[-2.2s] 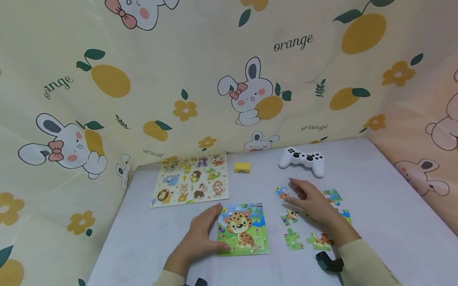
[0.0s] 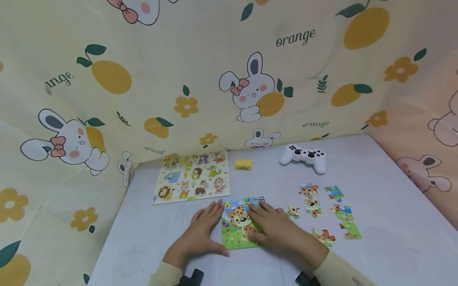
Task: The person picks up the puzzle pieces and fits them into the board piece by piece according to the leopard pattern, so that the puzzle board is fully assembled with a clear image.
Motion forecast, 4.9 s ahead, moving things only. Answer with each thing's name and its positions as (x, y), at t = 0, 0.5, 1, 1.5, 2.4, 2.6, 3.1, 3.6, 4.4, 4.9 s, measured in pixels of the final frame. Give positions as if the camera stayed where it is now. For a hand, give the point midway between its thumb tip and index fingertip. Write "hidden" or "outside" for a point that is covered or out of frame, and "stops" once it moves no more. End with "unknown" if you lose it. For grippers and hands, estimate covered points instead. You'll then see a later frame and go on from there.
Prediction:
puzzle piece with leopard forehead and sky: (308, 190) (308, 190) (308, 190) (308, 190) (308, 190) (308, 190) (308, 190) (308, 189) (305, 184) (288, 193)
right hand: (251, 222) (237, 223) (234, 224) (238, 218) (313, 173) (330, 168) (317, 181) (312, 188) (312, 184) (296, 188)

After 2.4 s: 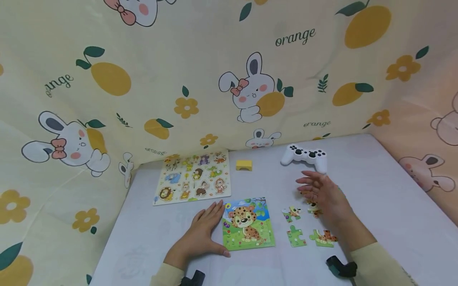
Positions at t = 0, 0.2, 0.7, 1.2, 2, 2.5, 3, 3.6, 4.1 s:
puzzle piece with leopard forehead and sky: (309, 190) (309, 190) (309, 190) (309, 189) (306, 185) (289, 193) (267, 204) (248, 207) (244, 208)
right hand: (314, 173) (331, 168) (318, 181) (313, 188) (314, 185) (297, 188) (278, 198) (259, 202) (255, 202)

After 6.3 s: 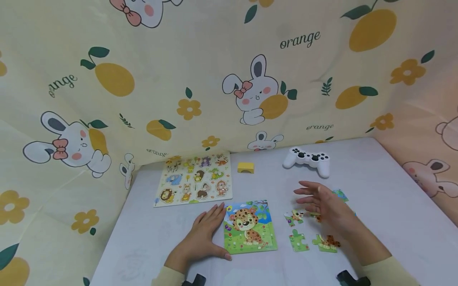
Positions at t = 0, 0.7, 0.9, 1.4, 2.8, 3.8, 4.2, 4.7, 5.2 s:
blue corner puzzle piece with green leaves: (340, 195) (340, 195) (340, 195) (338, 197) (313, 197) (265, 208) (259, 208) stops
right hand: (311, 183) (360, 174) (351, 180) (341, 194) (321, 192) (271, 204) (264, 203) (261, 209) (258, 223)

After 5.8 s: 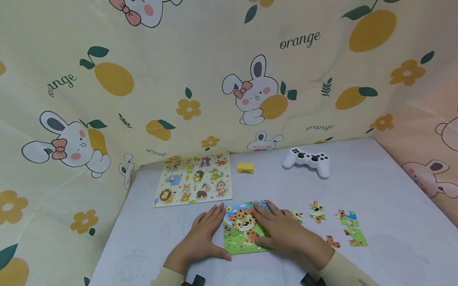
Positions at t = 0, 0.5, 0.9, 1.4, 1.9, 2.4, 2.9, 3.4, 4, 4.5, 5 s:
green puzzle piece with purple bug and leopard cheek: (297, 216) (297, 216) (297, 216) (297, 216) (293, 217) (295, 214) (289, 208) (275, 215) (249, 223) (234, 225) (232, 226)
right hand: (256, 225) (263, 206) (297, 189) (305, 195) (299, 216) (301, 212) (298, 204) (285, 213) (259, 225) (244, 225) (241, 234)

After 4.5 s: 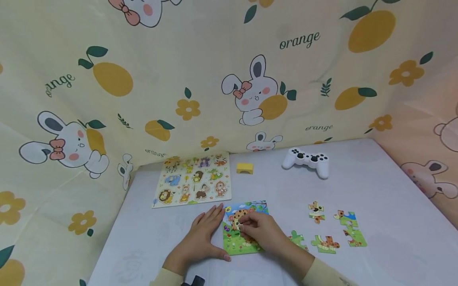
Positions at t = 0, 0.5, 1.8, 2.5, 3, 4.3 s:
right hand: (243, 225) (241, 235) (248, 228) (288, 205) (321, 187) (342, 207)

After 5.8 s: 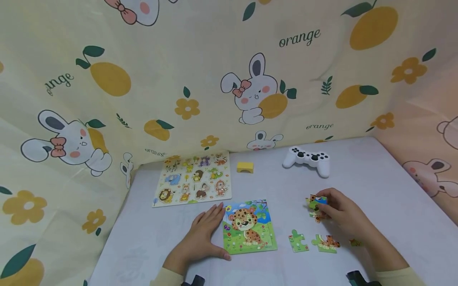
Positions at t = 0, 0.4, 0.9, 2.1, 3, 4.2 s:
blue-green puzzle piece with spotted orange tab: (318, 201) (297, 206) (267, 218) (260, 221) stops
right hand: (319, 201) (303, 205) (276, 215) (264, 233) (264, 235) (332, 201)

